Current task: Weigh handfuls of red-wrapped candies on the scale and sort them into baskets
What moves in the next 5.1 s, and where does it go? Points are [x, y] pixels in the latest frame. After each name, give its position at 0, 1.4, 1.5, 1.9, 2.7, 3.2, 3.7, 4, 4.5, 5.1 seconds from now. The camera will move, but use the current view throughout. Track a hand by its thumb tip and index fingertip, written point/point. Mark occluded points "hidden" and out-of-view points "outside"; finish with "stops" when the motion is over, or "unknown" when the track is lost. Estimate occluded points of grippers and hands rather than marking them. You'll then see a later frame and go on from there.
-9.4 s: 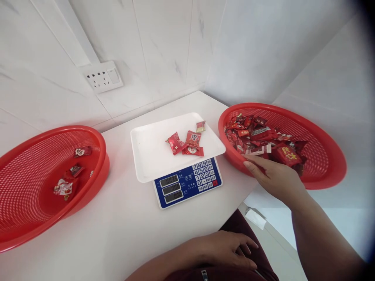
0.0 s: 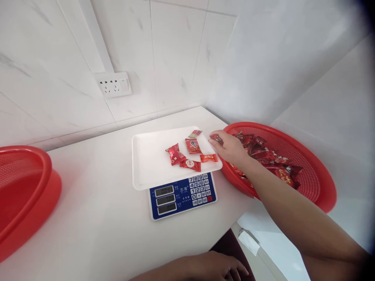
dark red wrapped candy: [217, 139] [218, 139] [218, 139] [217, 140] [216, 141] [214, 145] [212, 148] [210, 150] [234, 204] [211, 232]
right hand: [210, 139]/[209, 137] [211, 140]/[211, 138] [211, 140]/[210, 138] [210, 141]/[210, 139] [209, 142]/[208, 138] [213, 141]/[203, 136] [202, 140]/[195, 135] [206, 151]/[204, 144] [224, 198]/[219, 185] [204, 235]/[198, 231]

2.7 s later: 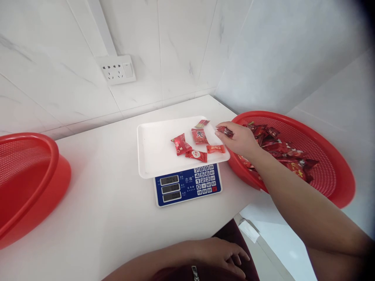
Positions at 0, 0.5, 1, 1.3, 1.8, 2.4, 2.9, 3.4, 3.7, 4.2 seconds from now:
dark red wrapped candy: [225, 131] [222, 135] [220, 139] [218, 141] [242, 196] [215, 220] [219, 221] [223, 218] [219, 211] [219, 190]
red oval plastic basket: [23, 184] [23, 184] [23, 184] [23, 184] [23, 184] [23, 184] outside [14, 199] [31, 202] [18, 218]
right hand: [217, 133]/[216, 128] [222, 131]/[211, 126] [210, 130]/[202, 125] [213, 142]/[212, 135] [232, 189]/[226, 176] [208, 223]/[202, 219] [215, 224]/[208, 223] [225, 214]/[213, 208] [219, 220]/[211, 206] [222, 198]/[204, 180]

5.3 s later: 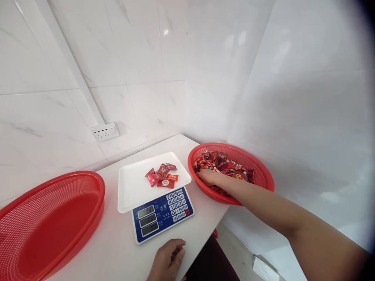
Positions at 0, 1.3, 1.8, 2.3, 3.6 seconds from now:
red square candy packet with round logo: [163, 170] [163, 170] [163, 170] [164, 171] [93, 211]
red oval plastic basket: [47, 226] [47, 226] [40, 239] [27, 252] [27, 252]
left hand: [184, 248]/[186, 245] [126, 232]/[129, 223] [112, 217]/[102, 206] [168, 176]/[165, 168] [180, 188]/[178, 168]

